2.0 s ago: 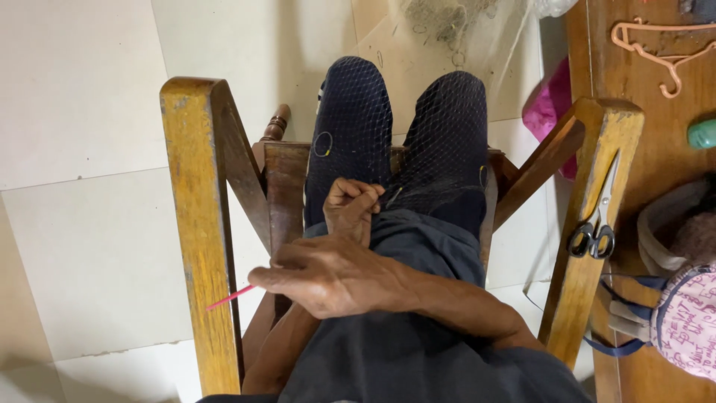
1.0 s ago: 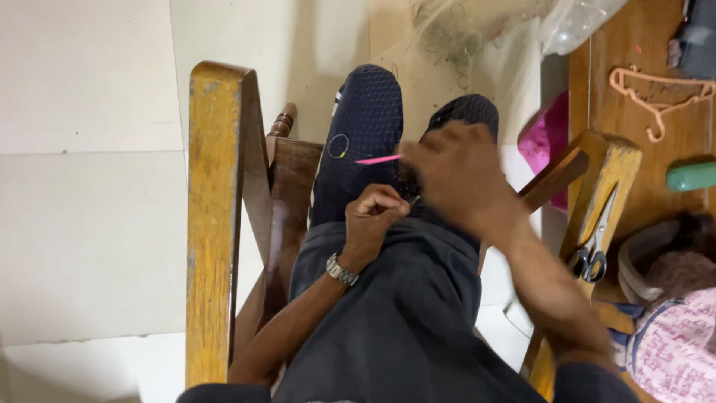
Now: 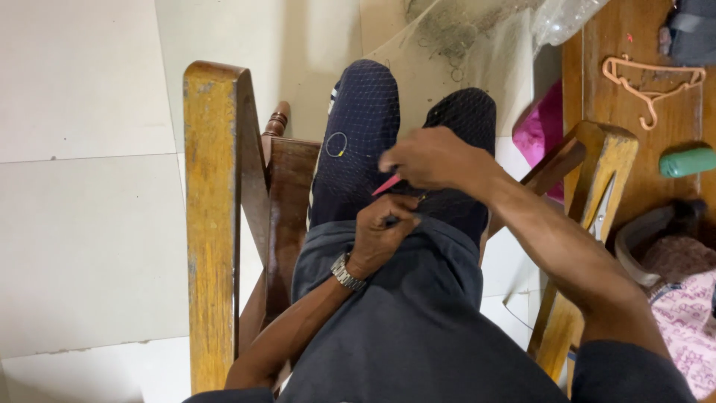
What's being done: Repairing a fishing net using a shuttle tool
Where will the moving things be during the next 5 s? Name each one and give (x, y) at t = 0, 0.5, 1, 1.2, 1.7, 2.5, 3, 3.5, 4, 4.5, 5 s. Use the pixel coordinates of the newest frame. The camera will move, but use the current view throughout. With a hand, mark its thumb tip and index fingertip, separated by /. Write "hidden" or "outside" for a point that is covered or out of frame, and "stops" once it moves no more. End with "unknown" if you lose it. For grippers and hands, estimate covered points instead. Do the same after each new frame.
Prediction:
pink netting shuttle: (390, 182) (379, 183) (374, 174) (393, 176) (393, 177) (276, 180) (273, 238) (268, 239) (248, 198) (252, 214) (275, 246)
fine mesh fishing net: (425, 121) (432, 127) (437, 129) (437, 131) (435, 131) stops
left hand: (420, 217)/(413, 216) (422, 219)/(415, 218) (415, 216)/(408, 217) (421, 217)/(411, 215) (422, 219)/(413, 218) (385, 201)/(379, 198) (365, 187)/(362, 186) (375, 197)/(368, 188) (368, 198)/(367, 194) (373, 199)/(371, 195) (372, 190)/(371, 190)
right hand: (400, 170)/(386, 171) (386, 179)/(385, 172) (383, 180)/(378, 173) (403, 179)/(395, 169) (407, 181)/(402, 173) (304, 181)/(292, 180) (301, 225)/(297, 226) (295, 229)/(292, 231) (283, 202)/(268, 192) (286, 216)/(273, 208) (303, 217)/(303, 222)

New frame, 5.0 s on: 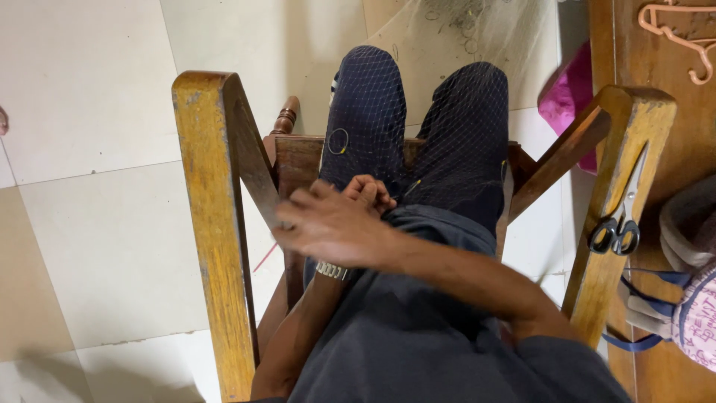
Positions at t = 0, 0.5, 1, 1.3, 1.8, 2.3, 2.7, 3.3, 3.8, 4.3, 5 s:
pink netting shuttle: (270, 253) (378, 181) (379, 172) (397, 184) (396, 182) (355, 169) (342, 117) (259, 301) (243, 284) (287, 226) (224, 250)
left hand: (374, 184)/(374, 184) (377, 179)/(375, 181) (376, 179)/(376, 182) (373, 179)/(375, 181) (375, 180)/(377, 182) (386, 184)/(385, 185) (388, 181)/(394, 180) (381, 197)/(382, 201) (374, 194)/(376, 201) (350, 194)/(363, 195) (367, 194)/(354, 185)
right hand: (296, 221)/(297, 227) (381, 185)/(380, 175) (386, 186)/(378, 159) (420, 189)/(414, 182) (417, 186)/(411, 180) (376, 183)/(373, 163) (351, 144)/(349, 144) (288, 290)/(274, 290) (270, 277)/(257, 279) (299, 233)/(295, 242) (258, 241)/(255, 247)

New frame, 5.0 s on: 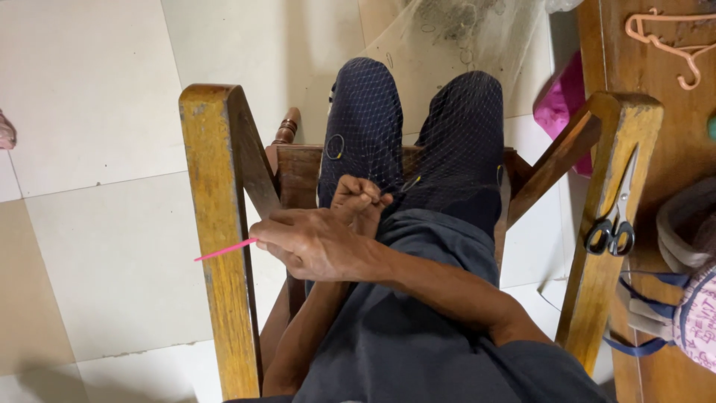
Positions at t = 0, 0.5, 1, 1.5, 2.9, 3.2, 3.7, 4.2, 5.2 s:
pink netting shuttle: (230, 249) (229, 243) (230, 249) (381, 156) (366, 179) (346, 140) (282, 305) (368, 185) (322, 237)
fine mesh fishing net: (426, 123) (424, 125) (423, 125) (406, 115) (419, 125) (430, 112) (428, 128) (423, 127) (443, 115)
left hand: (368, 197)/(355, 189) (377, 200)/(370, 194) (374, 197)/(373, 194) (375, 194)/(375, 193) (388, 190)/(390, 194) (392, 187)/(390, 186) (386, 207)/(381, 204) (388, 185)/(386, 181) outside/(469, 378)
right hand: (263, 240)/(260, 246) (264, 234)/(256, 239) (270, 235)/(253, 239) (398, 154)/(398, 154) (364, 183)/(369, 186) (327, 173)/(330, 181) (283, 317)/(288, 308) (361, 196)/(342, 179) (330, 234)/(335, 231)

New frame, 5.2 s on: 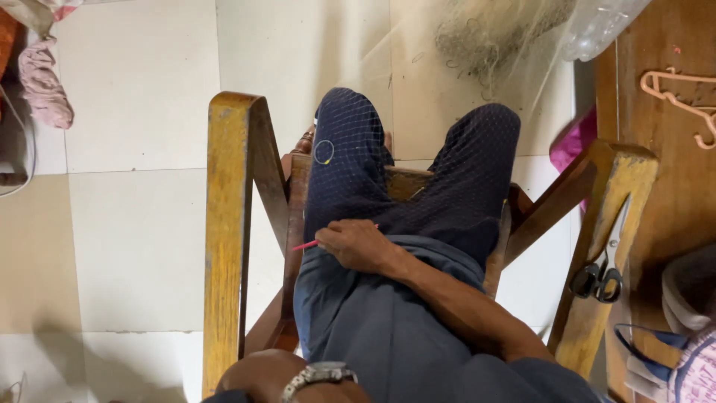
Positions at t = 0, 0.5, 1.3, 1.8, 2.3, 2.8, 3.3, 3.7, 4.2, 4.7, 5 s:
pink netting shuttle: (311, 244) (376, 211) (374, 225) (382, 199) (370, 244) (383, 258) (342, 251) (391, 187) (380, 189) (346, 186) (329, 201)
fine mesh fishing net: (425, 143) (425, 143) (419, 146) (427, 145) (425, 149) (422, 150) (405, 149) stops
left hand: (343, 388)/(389, 375) (343, 259)/(338, 272) (354, 221)/(364, 220) (342, 215)/(346, 220) (368, 192)/(380, 182) (352, 186)/(360, 175) (353, 197)/(351, 194) (356, 197)/(348, 194) (358, 199)/(353, 188) (360, 204)/(360, 189) (363, 214)/(362, 201)
right hand: (318, 243)/(324, 241) (376, 224)/(384, 211) (374, 218)/(378, 223) (381, 211)/(382, 187) (367, 239)/(375, 240) (369, 261)/(370, 222) (352, 247)/(352, 246) (401, 187)/(404, 183) (386, 189)/(389, 185) (369, 191)/(355, 174) (343, 204)/(341, 200)

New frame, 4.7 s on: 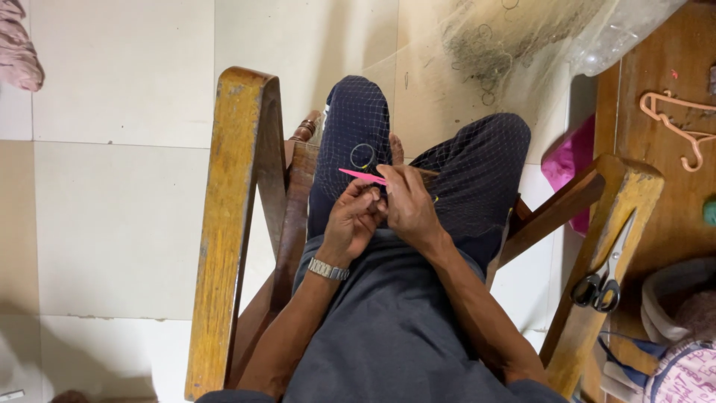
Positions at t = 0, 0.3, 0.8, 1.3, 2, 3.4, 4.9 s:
pink netting shuttle: (367, 177) (349, 191) (296, 276) (277, 269) (379, 180) (372, 207) (364, 219)
left hand: (371, 197)/(372, 182) (372, 208)/(372, 194) (362, 210)/(361, 201) (369, 206)/(361, 199) (357, 193)/(361, 198) (363, 194)/(368, 198) (359, 194)/(361, 197)
right hand: (390, 185)/(377, 165) (364, 196)/(361, 191) (320, 263)/(313, 257) (302, 266)/(291, 252) (403, 177)/(394, 171) (379, 194)/(374, 185) (372, 189)/(375, 192)

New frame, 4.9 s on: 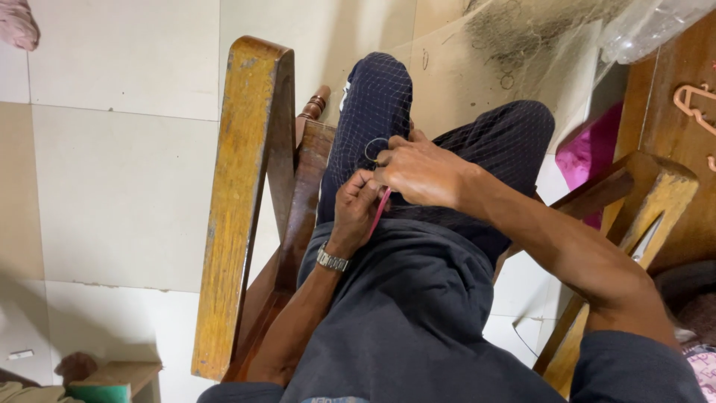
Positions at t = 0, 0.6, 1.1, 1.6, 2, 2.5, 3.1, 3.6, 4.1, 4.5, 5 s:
pink netting shuttle: (380, 208) (372, 226) (329, 238) (291, 222) (282, 223) (287, 220) (298, 202) (443, 204) (477, 234) (470, 215) (466, 215)
fine mesh fishing net: (447, 123) (452, 129) (453, 135) (458, 136) (452, 134) (451, 131) (455, 136) (448, 133) (456, 133) stops
left hand: (376, 182)/(378, 185) (375, 179)/(381, 185) (390, 189)/(392, 180) (411, 195)/(388, 192) (408, 199)/(389, 198) (395, 190)/(379, 184) (405, 203)/(392, 203) (400, 190)/(388, 193) (415, 198)/(402, 200) (409, 193)/(395, 192) (410, 193)/(396, 192)
right hand: (390, 176)/(393, 181) (366, 228)/(362, 219) (346, 245)/(333, 222) (325, 222)/(302, 210) (327, 227)/(305, 215) (331, 217)/(315, 210) (332, 219)/(318, 196) (462, 222)/(458, 216) (506, 245)/(504, 254) (489, 221)/(477, 221) (477, 223)/(481, 228)

